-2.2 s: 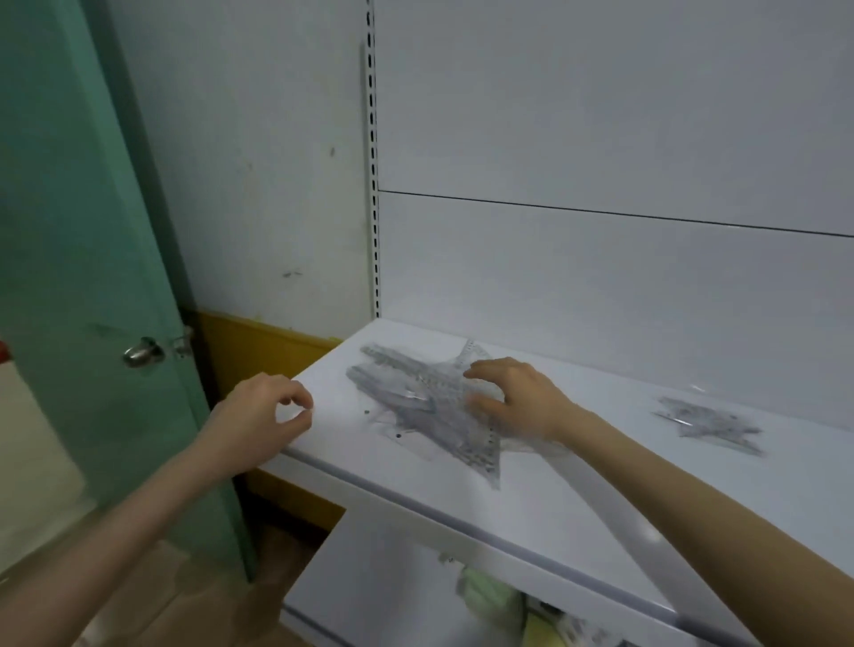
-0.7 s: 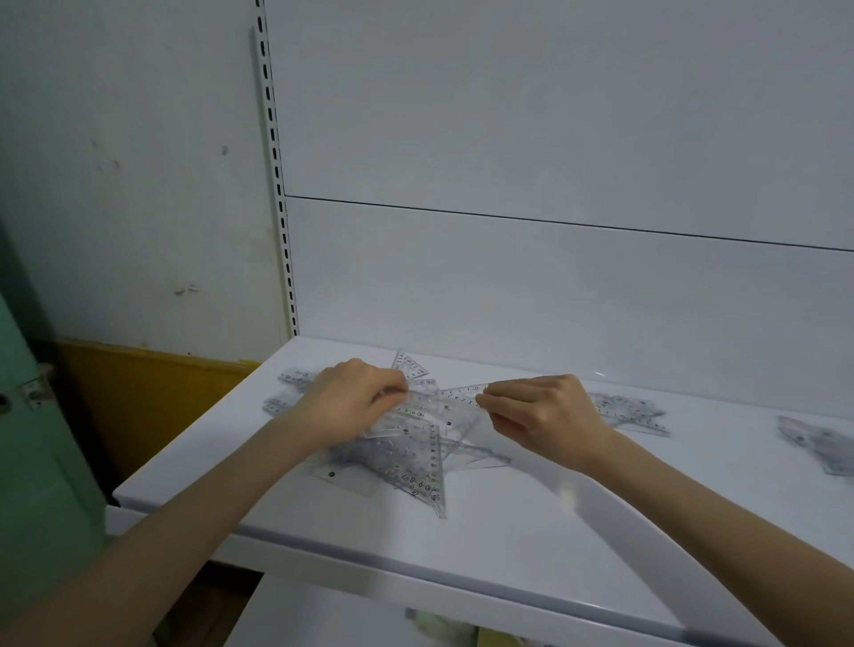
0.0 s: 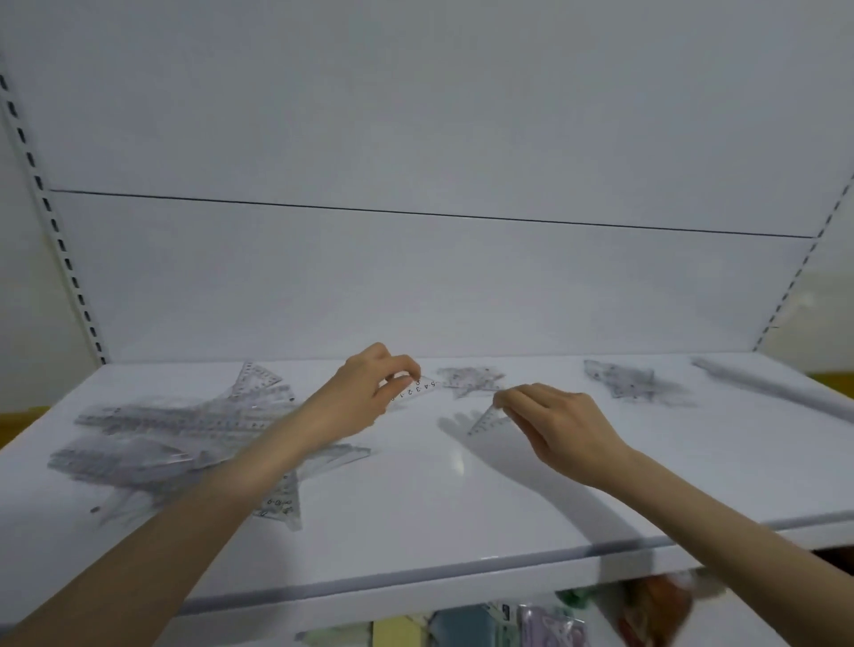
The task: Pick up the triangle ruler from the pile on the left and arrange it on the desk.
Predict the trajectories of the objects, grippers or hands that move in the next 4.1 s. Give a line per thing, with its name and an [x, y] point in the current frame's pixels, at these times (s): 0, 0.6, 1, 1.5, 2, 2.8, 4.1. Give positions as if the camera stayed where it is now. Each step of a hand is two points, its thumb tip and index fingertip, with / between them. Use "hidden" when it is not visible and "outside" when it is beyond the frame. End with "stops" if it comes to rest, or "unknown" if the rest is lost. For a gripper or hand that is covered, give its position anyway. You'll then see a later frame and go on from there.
clear triangle ruler: [491, 418] [495, 379] [466, 375] [490, 374] hidden hidden hidden
clear triangle ruler with bold numbers: [414, 391] [428, 400] [410, 403] [455, 393] [500, 373] [470, 378] hidden
left hand: [409, 375]/[419, 382] [418, 419]/[433, 382] [401, 424]/[403, 381] [447, 411]/[446, 371] [461, 394]/[469, 370] [342, 415]/[335, 403] [165, 467]/[186, 443]
right hand: [511, 409]/[501, 407] [506, 385]/[495, 351] [482, 377]/[468, 349] [512, 349]/[499, 335] [527, 379]/[514, 354] [484, 370]/[462, 356] [260, 394]/[289, 412]

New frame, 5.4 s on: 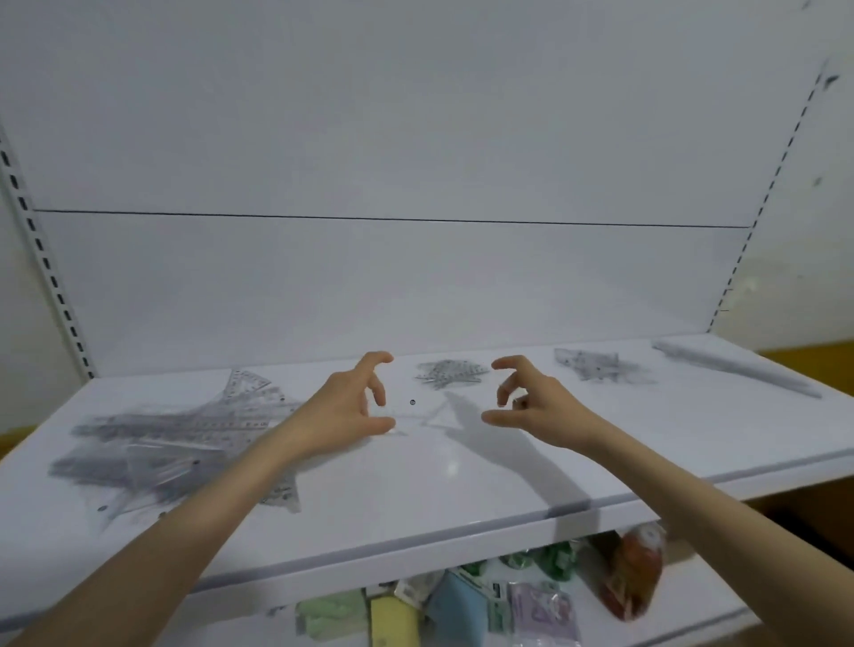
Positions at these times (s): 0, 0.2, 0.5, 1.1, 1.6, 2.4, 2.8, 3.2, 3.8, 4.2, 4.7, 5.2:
clear triangle ruler: [463, 414] [506, 412] [479, 370] hidden hidden hidden hidden hidden hidden hidden hidden hidden
clear triangle ruler with black dot: [398, 411] [423, 412] [416, 408] [456, 384] [488, 373] [480, 380] [480, 380] [480, 380] [480, 380] [480, 380] hidden hidden
clear triangle ruler: hidden hidden hidden hidden hidden hidden hidden [176, 439] [273, 410] [338, 385] [471, 381] [467, 377]
clear triangle ruler: hidden hidden hidden hidden hidden hidden hidden hidden [174, 443] [229, 382] [373, 388] [429, 367]
left hand: [393, 419]/[399, 363] [419, 415]/[416, 375] [406, 416]/[408, 374] [453, 399]/[440, 366] [395, 395]/[394, 372] [42, 499]/[61, 476] [39, 501]/[55, 486] [91, 481]/[111, 443] [148, 448]/[166, 432] [200, 388]/[220, 358] [375, 376]/[365, 388] [440, 375]/[428, 363]
right hand: [482, 411]/[487, 366] [520, 409]/[520, 376] [481, 373]/[475, 341] [460, 399]/[441, 360] [497, 384]/[478, 368] [250, 446]/[242, 422] [155, 486]/[167, 461] [180, 425]/[203, 438] [273, 384]/[295, 401] [344, 386]/[331, 383] [508, 395]/[481, 384] [485, 378]/[462, 374]

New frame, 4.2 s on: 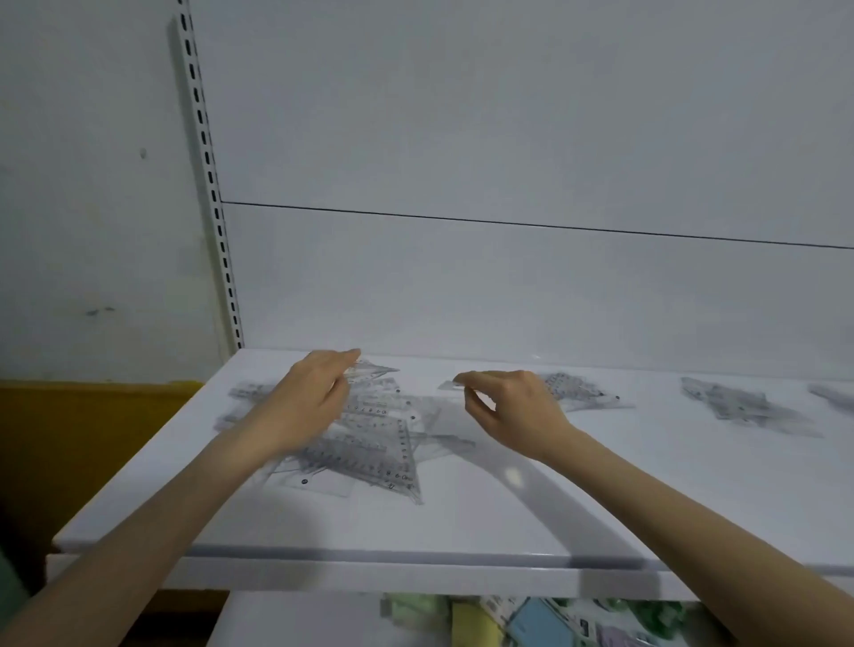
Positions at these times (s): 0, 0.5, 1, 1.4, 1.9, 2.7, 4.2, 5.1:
clear triangle ruler: [464, 387] [596, 402] [585, 397] hidden hidden hidden hidden hidden
clear triangle ruler: [366, 370] [500, 395] [553, 381] [616, 399] [603, 389] hidden hidden hidden
short clear straight ruler: hidden hidden hidden hidden hidden hidden [378, 370] [700, 375]
clear triangle ruler: hidden hidden hidden hidden hidden hidden [330, 404] [636, 386]
left hand: [343, 372]/[358, 346] [503, 383]/[491, 394] [565, 392]/[552, 377] [637, 420]/[610, 393] [582, 424]/[555, 407] [372, 452]/[371, 451] [308, 408]/[309, 406] [626, 398]/[611, 385]
right hand: [471, 389]/[456, 384] [640, 423]/[607, 407] [606, 401]/[578, 392] [632, 419]/[608, 388] [636, 388]/[624, 394] [508, 394]/[473, 394] [409, 391]/[416, 368] [740, 415]/[757, 394]

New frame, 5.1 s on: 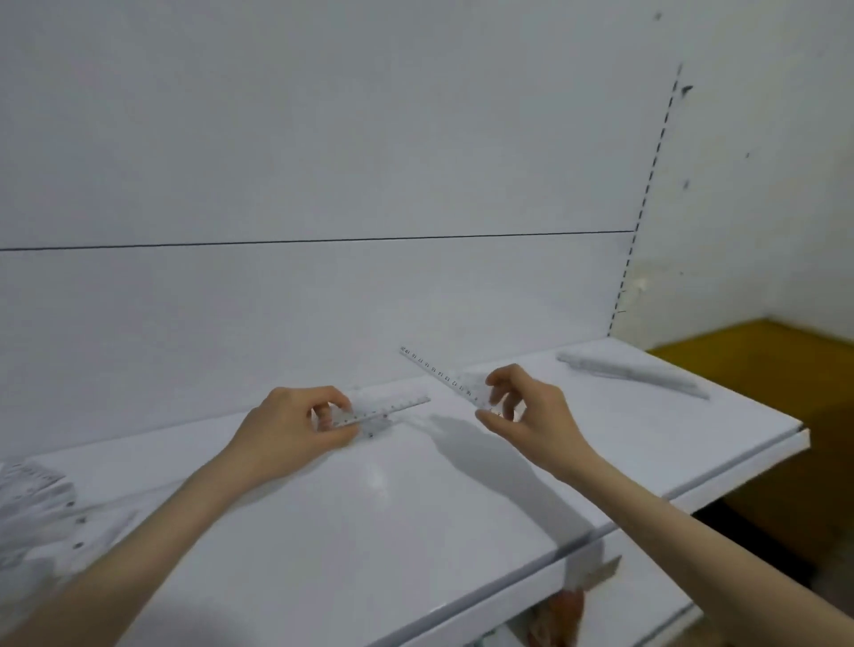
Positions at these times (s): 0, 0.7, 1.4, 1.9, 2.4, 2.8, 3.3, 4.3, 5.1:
short clear straight ruler: [447, 379] [609, 373] [618, 371] hidden hidden hidden hidden hidden hidden
clear triangle ruler: [378, 412] [596, 387] [560, 377] [528, 385] hidden hidden hidden hidden hidden
clear straight ruler: hidden hidden hidden hidden hidden hidden outside [40, 471] [90, 438]
left hand: [364, 432]/[350, 419] [592, 393]/[585, 382] [560, 378]/[548, 372] [457, 423]/[452, 413] outside/[14, 630] outside outside outside outside
right hand: [478, 415]/[489, 390] [649, 384]/[646, 387] [656, 381]/[649, 376] [564, 367]/[552, 364] [266, 492]/[238, 459] outside outside [152, 428]/[136, 446] [237, 413]/[201, 416]

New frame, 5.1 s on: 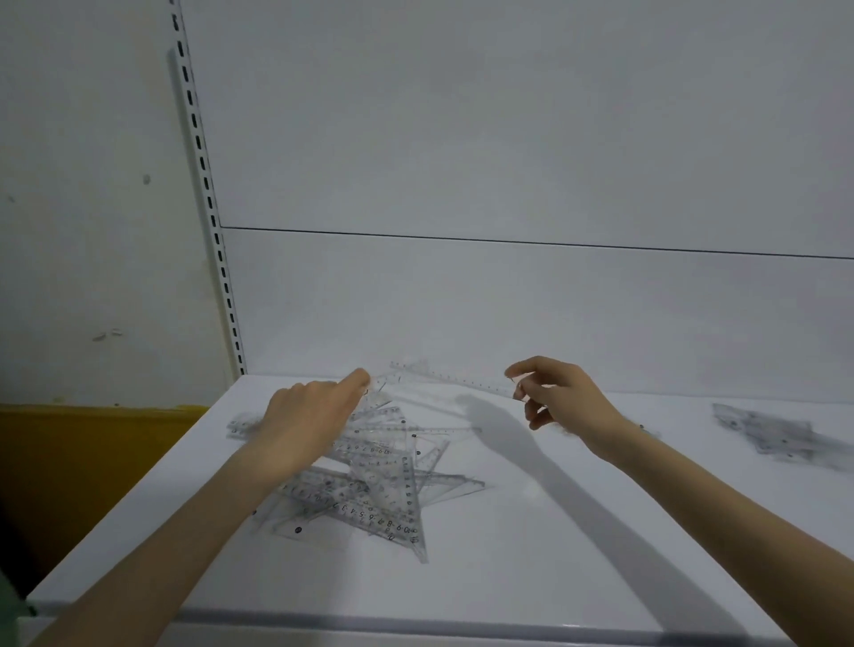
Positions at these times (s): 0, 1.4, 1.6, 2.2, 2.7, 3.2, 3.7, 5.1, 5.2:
clear straight ruler: [454, 380] outside outside hidden hidden hidden hidden hidden hidden
clear straight ruler: [371, 391] outside outside outside outside hidden hidden hidden hidden
wide clear straight ruler: hidden hidden hidden hidden hidden hidden hidden [459, 433] [479, 431]
left hand: [359, 386]/[358, 386] outside outside outside outside [717, 467]/[689, 446] [361, 567]/[346, 538] [414, 502]/[409, 461] [414, 490]/[410, 458]
right hand: [534, 388]/[509, 383] outside outside outside outside outside/[823, 441] [565, 525]/[531, 470] [534, 434]/[534, 435] [554, 435]/[555, 437]

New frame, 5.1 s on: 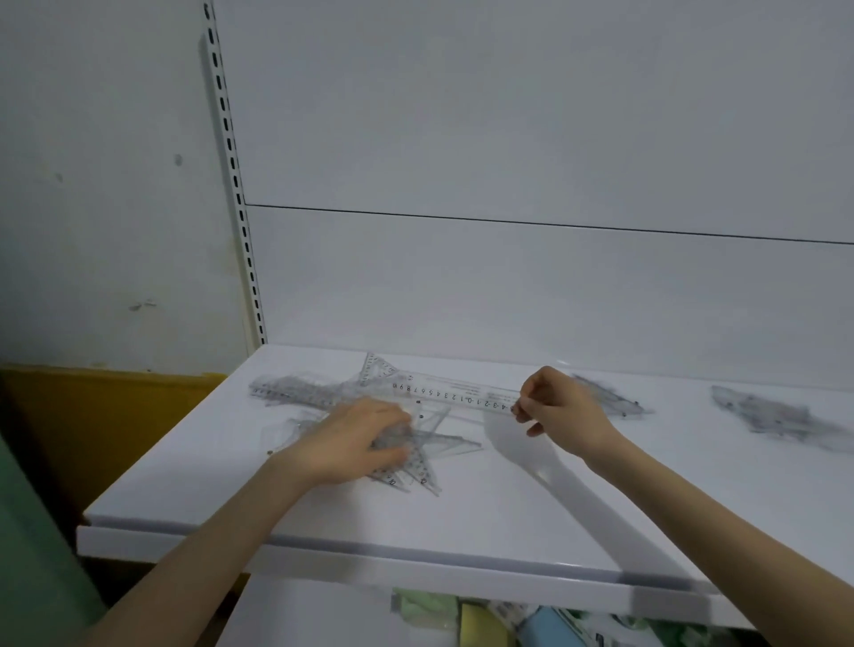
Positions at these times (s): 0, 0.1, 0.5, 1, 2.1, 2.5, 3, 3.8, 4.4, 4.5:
wide clear straight ruler: [456, 394] [473, 393] [490, 392] [500, 387] [588, 378] [810, 404] outside outside stops
clear triangle ruler: [414, 460] [414, 460] [407, 454] [416, 442] [539, 412] [777, 434] outside outside [787, 414] [784, 420]
left hand: [412, 452]/[411, 421] [413, 444]/[412, 419] [396, 422]/[414, 419] [397, 418]/[417, 414] [498, 422]/[509, 384] [734, 440]/[728, 404] outside outside [689, 462]/[680, 441] [699, 461]/[691, 439]
right hand: [527, 400]/[526, 400] [546, 402]/[546, 402] [567, 409]/[566, 407] [580, 406]/[577, 404] [636, 427]/[639, 406] outside outside outside [820, 432]/[804, 436] [823, 437]/[808, 436]

